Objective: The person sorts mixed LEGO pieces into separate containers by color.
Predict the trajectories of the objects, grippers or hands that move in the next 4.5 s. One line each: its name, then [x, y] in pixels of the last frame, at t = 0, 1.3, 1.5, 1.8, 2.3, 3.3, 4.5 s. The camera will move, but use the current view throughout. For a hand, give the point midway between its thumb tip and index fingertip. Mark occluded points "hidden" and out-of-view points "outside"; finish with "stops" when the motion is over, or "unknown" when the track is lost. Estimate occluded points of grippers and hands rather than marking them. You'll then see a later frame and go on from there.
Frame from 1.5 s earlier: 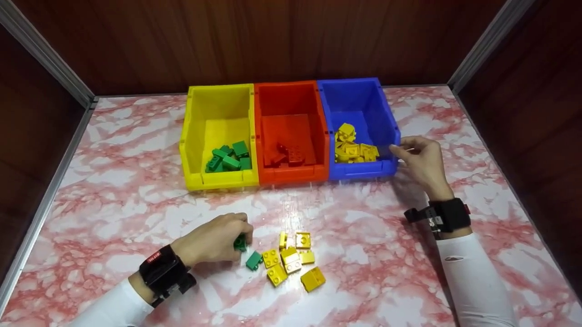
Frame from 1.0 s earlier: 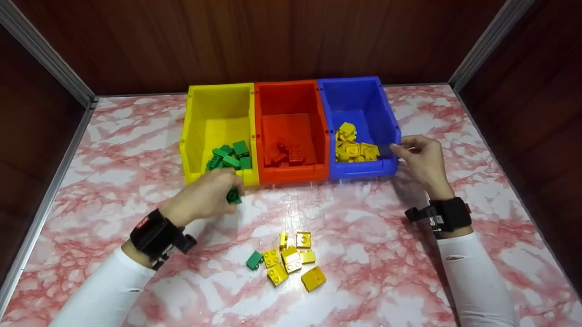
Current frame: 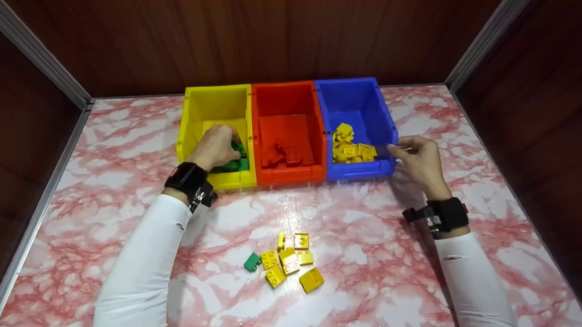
yellow LEGO brick: [301, 241] [301, 241] [301, 241] [301, 241] [301, 241] [301, 240] [344, 166]
left hand: [244, 147] [197, 135] [188, 142] [187, 149] [188, 153] stops
right hand: [395, 142] [395, 142] [395, 142] [394, 142] [400, 135] [305, 235] [341, 168]

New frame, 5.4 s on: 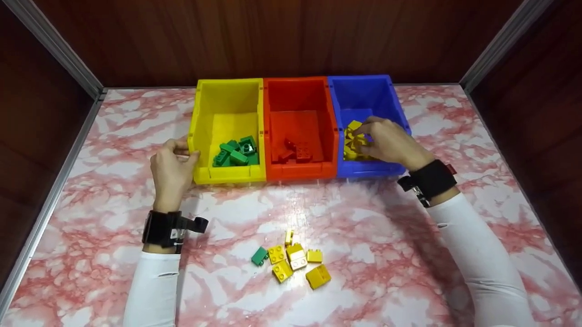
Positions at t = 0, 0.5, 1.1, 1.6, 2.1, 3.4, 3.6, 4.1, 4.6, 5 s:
yellow LEGO brick: [315, 256] [315, 256] [312, 256] [317, 248] [335, 210] hidden hidden hidden hidden hidden
yellow LEGO brick: [289, 237] [289, 237] [289, 237] [289, 237] [289, 237] [289, 237] [289, 237] [289, 235] [300, 223] [339, 183]
right hand: [359, 140] [348, 163] [314, 248] [318, 251] [336, 214] [343, 171] [318, 200] [285, 238] [298, 230] [334, 189]

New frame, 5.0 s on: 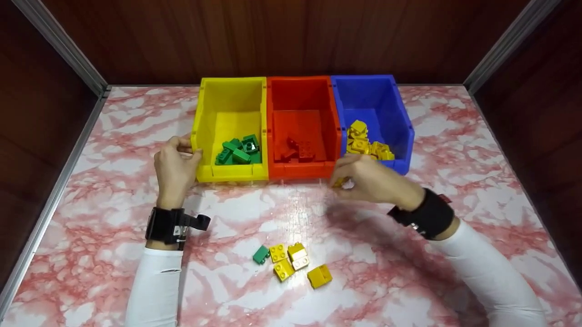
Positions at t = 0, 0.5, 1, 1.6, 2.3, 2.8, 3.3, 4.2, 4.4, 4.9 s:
yellow LEGO brick: [341, 183] [382, 149] hidden hidden hidden hidden hidden hidden hidden hidden
yellow LEGO brick: [319, 276] [319, 276] [319, 276] [319, 276] [317, 277] [331, 245] [368, 168] [378, 145] stops
right hand: [336, 188] [375, 153] [370, 150] [338, 228] [322, 281] [337, 250] [371, 173] [378, 142] [368, 146] [325, 216]

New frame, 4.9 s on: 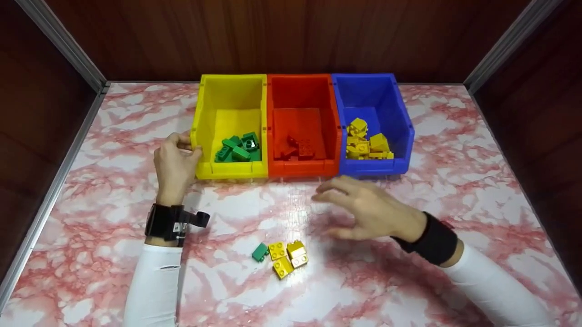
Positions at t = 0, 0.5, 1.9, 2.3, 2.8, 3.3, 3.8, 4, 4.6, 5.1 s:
yellow LEGO brick: [296, 247] [295, 247] [313, 234] [312, 237] [335, 205] [366, 147] [369, 137] [372, 137] [384, 137] [384, 137]
right hand: [324, 214] [301, 248] [310, 229] [307, 239] [331, 209] [363, 148] [363, 138] [364, 137] [334, 187] [305, 249]

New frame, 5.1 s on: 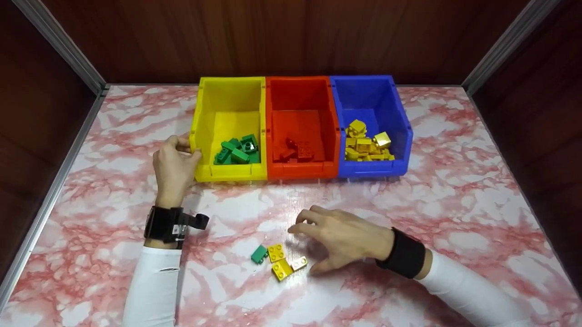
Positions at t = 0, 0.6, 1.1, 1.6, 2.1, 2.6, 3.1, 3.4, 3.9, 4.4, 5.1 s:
yellow LEGO brick: [298, 263] [301, 258] [334, 208] [381, 149] [383, 144] stops
yellow LEGO brick: [282, 269] [282, 269] [282, 269] [282, 269] [282, 269] [282, 269] [282, 269] [282, 269] [279, 271] [303, 239] [335, 195]
right hand: [304, 251] [304, 259] [336, 210] [376, 149] [384, 142] [368, 147] [312, 218] [292, 258] [278, 275] [288, 278] [333, 199]

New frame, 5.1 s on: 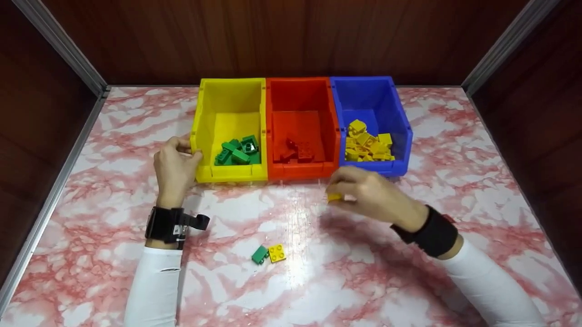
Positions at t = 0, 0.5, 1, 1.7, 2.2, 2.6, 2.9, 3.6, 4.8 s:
yellow LEGO brick: [336, 195] [366, 157] [369, 152] [368, 154] [368, 154] [368, 154] [368, 154] hidden hidden
yellow LEGO brick: [276, 253] [276, 253] [276, 253] [276, 253] [276, 253] [277, 250] [285, 246] [342, 183] hidden
right hand: [333, 199] [361, 160] [366, 153] [314, 198] [281, 243] [281, 250] [290, 247] [343, 186] [365, 128]

